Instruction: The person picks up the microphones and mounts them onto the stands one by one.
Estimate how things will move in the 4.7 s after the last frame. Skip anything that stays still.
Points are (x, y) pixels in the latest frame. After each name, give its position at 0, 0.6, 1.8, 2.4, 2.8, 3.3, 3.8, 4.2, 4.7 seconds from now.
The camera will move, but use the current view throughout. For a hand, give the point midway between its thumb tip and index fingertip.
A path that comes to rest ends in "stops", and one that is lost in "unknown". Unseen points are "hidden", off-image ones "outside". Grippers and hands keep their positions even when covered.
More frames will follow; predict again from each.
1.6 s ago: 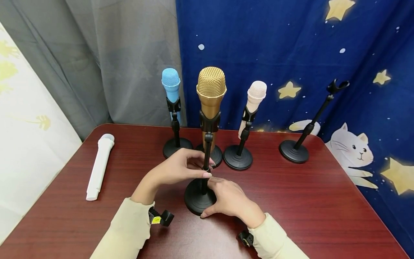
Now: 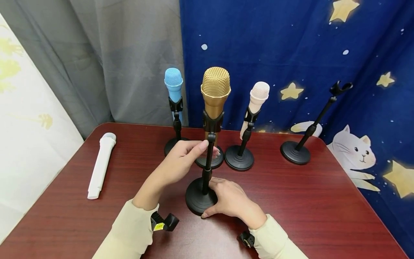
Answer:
gold microphone: (214, 109) (215, 127) (210, 140) stops
left hand: (209, 149) (215, 152) (216, 171) (207, 171) (209, 173) (210, 170) stops

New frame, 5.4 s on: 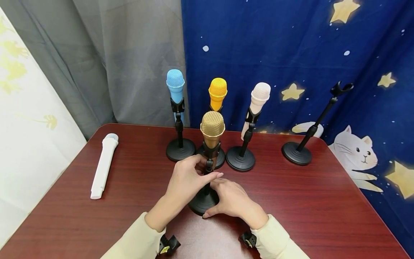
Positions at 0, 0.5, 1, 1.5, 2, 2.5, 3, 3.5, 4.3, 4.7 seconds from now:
gold microphone: (212, 141) (212, 141) (213, 142) (212, 142) (213, 141) (234, 147) (270, 152) (294, 138) (296, 114) (291, 108)
black microphone stand: (209, 172) (209, 172) (209, 172) (208, 176) (208, 176) (226, 181) (257, 185) (278, 170) (282, 143) (280, 136)
left hand: (212, 171) (212, 172) (211, 173) (205, 191) (198, 204) (214, 208) (242, 214) (261, 199) (267, 171) (265, 163)
right hand: (201, 199) (202, 201) (204, 204) (200, 200) (199, 199) (214, 207) (243, 214) (263, 198) (269, 171) (266, 162)

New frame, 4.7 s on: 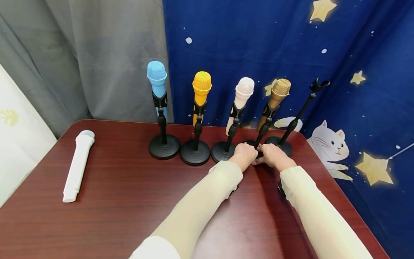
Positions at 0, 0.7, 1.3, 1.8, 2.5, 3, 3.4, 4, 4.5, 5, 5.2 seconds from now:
white microphone: (78, 165) (78, 165) (78, 165) (77, 166) (78, 165) (83, 150) (92, 144) (127, 138) (151, 139) (172, 120) (175, 111)
black microphone stand: (293, 124) (293, 124) (293, 124) (293, 124) (294, 125) (296, 131) (284, 141) (267, 153) (243, 162) (222, 166) (215, 166)
left hand: (249, 158) (210, 154) (88, 145) (72, 156) (75, 162) (80, 151) (92, 145) (125, 129) (157, 140) (178, 123) (181, 116)
right hand: (250, 157) (281, 143) (300, 131) (296, 129) (287, 125) (292, 132) (290, 143) (275, 158) (245, 167) (216, 171) (208, 172)

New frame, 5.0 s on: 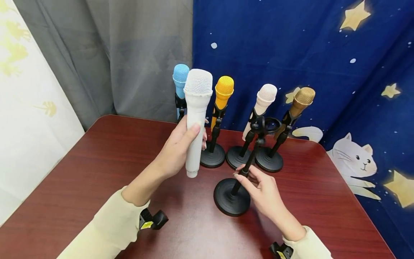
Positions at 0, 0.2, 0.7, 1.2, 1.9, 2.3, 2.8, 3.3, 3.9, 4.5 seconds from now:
white microphone: (196, 122) (200, 114) (217, 90) (221, 105) (221, 120) (223, 118) (219, 112) stops
black microphone stand: (245, 170) (237, 170) (214, 171) (208, 172) stops
left hand: (200, 125) (204, 119) (223, 89) (229, 112) (229, 116) (229, 117) (227, 121) (209, 116) (207, 169) (210, 180)
right hand: (233, 174) (224, 175) (201, 177) (195, 177) (196, 176) (195, 177) (194, 177) (194, 184) (194, 202) (195, 203)

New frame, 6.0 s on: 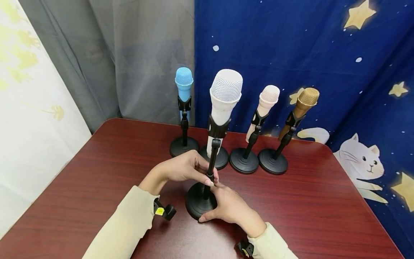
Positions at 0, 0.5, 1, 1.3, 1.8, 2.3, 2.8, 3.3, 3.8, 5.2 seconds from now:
white microphone: (221, 116) (220, 115) (220, 116) (219, 116) (215, 146) stops
left hand: (210, 183) (213, 180) (214, 179) (214, 178) (213, 175) (213, 173) (212, 176) (212, 178) (213, 179) (212, 176)

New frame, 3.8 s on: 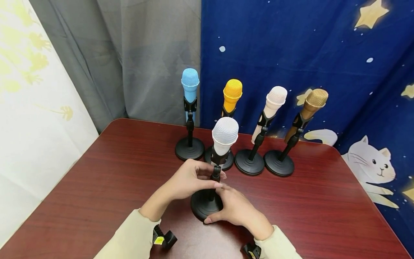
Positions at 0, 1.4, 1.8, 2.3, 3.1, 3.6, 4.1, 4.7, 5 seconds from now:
white microphone: (221, 147) (220, 148) (221, 148) (221, 147) (221, 148) (222, 147) (223, 148) (256, 157) (277, 162)
black microphone stand: (215, 178) (215, 179) (215, 178) (215, 179) (214, 181) (214, 181) (216, 182) (244, 191) (263, 195)
left hand: (218, 181) (217, 178) (216, 179) (217, 180) (204, 204) (205, 204) (205, 205) (230, 215) (245, 219)
right hand: (204, 204) (204, 205) (205, 208) (204, 207) (205, 205) (204, 204) (206, 206) (231, 216) (246, 220)

